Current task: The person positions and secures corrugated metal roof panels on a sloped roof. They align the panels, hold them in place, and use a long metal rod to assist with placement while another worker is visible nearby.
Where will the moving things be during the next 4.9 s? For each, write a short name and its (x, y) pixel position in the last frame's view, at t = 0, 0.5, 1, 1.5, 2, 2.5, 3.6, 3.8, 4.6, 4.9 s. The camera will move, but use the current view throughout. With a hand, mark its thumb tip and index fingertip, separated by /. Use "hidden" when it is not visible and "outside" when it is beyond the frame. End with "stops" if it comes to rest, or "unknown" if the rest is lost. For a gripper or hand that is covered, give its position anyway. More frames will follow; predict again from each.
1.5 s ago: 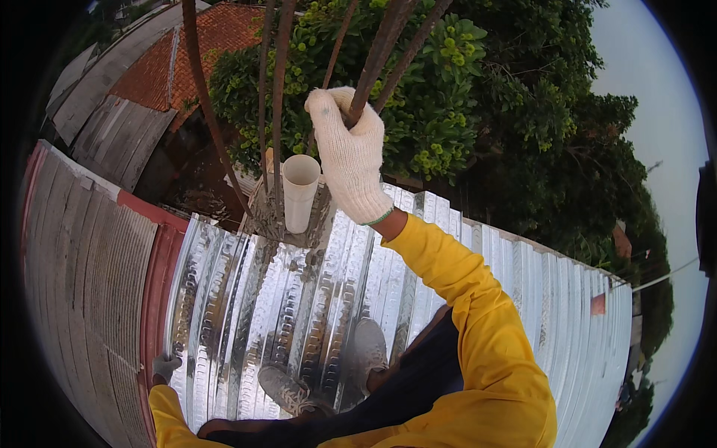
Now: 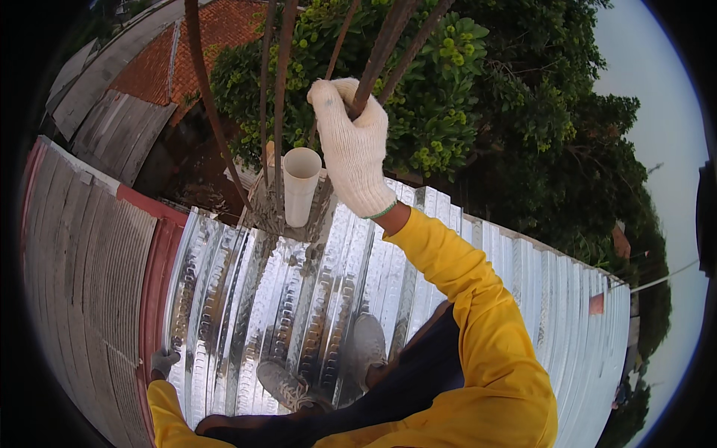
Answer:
right hand: (319, 89)/(316, 100) (314, 83)/(299, 109) (319, 81)/(302, 109) (316, 81)/(301, 109) (318, 82)/(304, 113) (316, 80)/(301, 107) (320, 79)/(303, 105) unknown

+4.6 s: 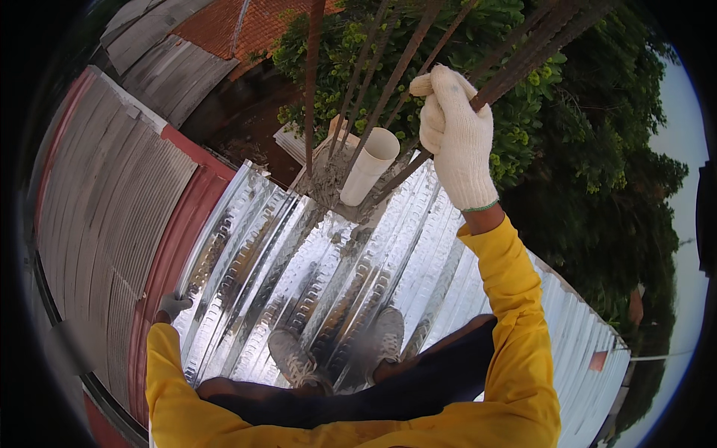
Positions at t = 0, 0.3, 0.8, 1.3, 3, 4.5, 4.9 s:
narrow shiny corrugated metal panel: (223, 280) (217, 289) (202, 312) (203, 309) (187, 368) stops
right hand: (440, 69)/(416, 87) (448, 70)/(425, 82) (457, 70)/(432, 78) (459, 70)/(433, 76) unknown

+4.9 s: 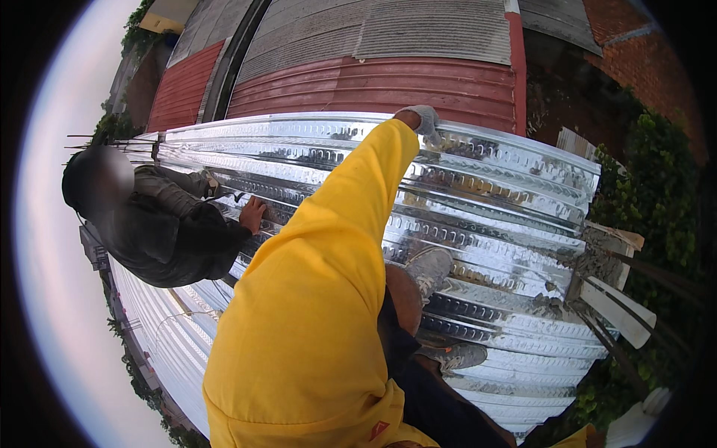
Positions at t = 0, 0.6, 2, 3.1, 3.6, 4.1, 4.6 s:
narrow shiny corrugated metal panel: (353, 150) (343, 142) (340, 141) (330, 142) (341, 139) (347, 136) (410, 158)
left hand: (434, 144)/(430, 135) (434, 141)/(431, 133) (434, 141)/(429, 130) (434, 137)/(428, 123) (441, 144)/(437, 130) (449, 142)/(442, 131) (451, 138)/(442, 127)

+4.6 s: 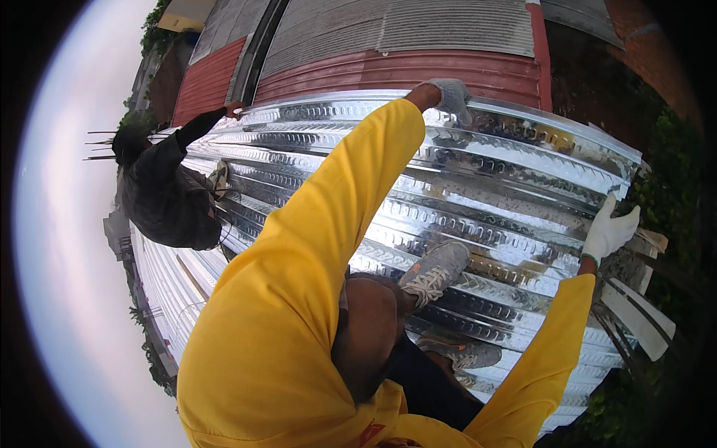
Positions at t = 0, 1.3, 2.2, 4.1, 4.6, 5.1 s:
narrow shiny corrugated metal panel: (426, 146) (361, 124) (365, 120) (382, 143) (393, 140) (354, 126)
left hand: (468, 125)/(459, 114) (465, 124)/(457, 113) (469, 123)/(462, 110) (447, 105)/(436, 91) (459, 110)/(447, 92) (465, 116)/(452, 99)
right hand: (613, 192)/(638, 204) (585, 139)/(591, 110) (587, 143)/(588, 125) unknown

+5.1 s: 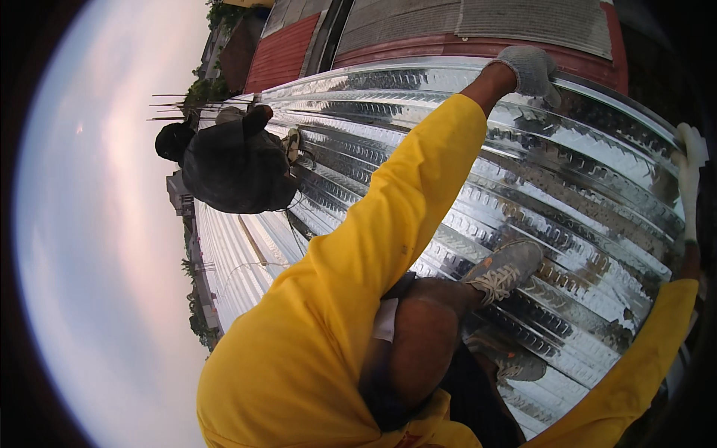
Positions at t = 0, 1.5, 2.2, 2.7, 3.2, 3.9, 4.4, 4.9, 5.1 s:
narrow shiny corrugated metal panel: (437, 101) (447, 101) (551, 145) (551, 138) (553, 132) (553, 147) (556, 140) stops
left hand: (555, 106)/(542, 85) (548, 121)/(542, 105) (544, 112)/(534, 102) (537, 102)/(528, 92) (528, 96)/(524, 89) (540, 95)/(536, 92) (538, 91)/(536, 91) (543, 96)/(538, 95) (545, 99)/(541, 98)
right hand: (687, 152)/(684, 125) (660, 160)/(664, 143) (698, 251)/(697, 250) (676, 259)/(670, 247) (666, 227)/(666, 220) (665, 233)/(651, 225) (660, 223)/(650, 221) (665, 230)/(648, 223) (664, 231)/(649, 226)

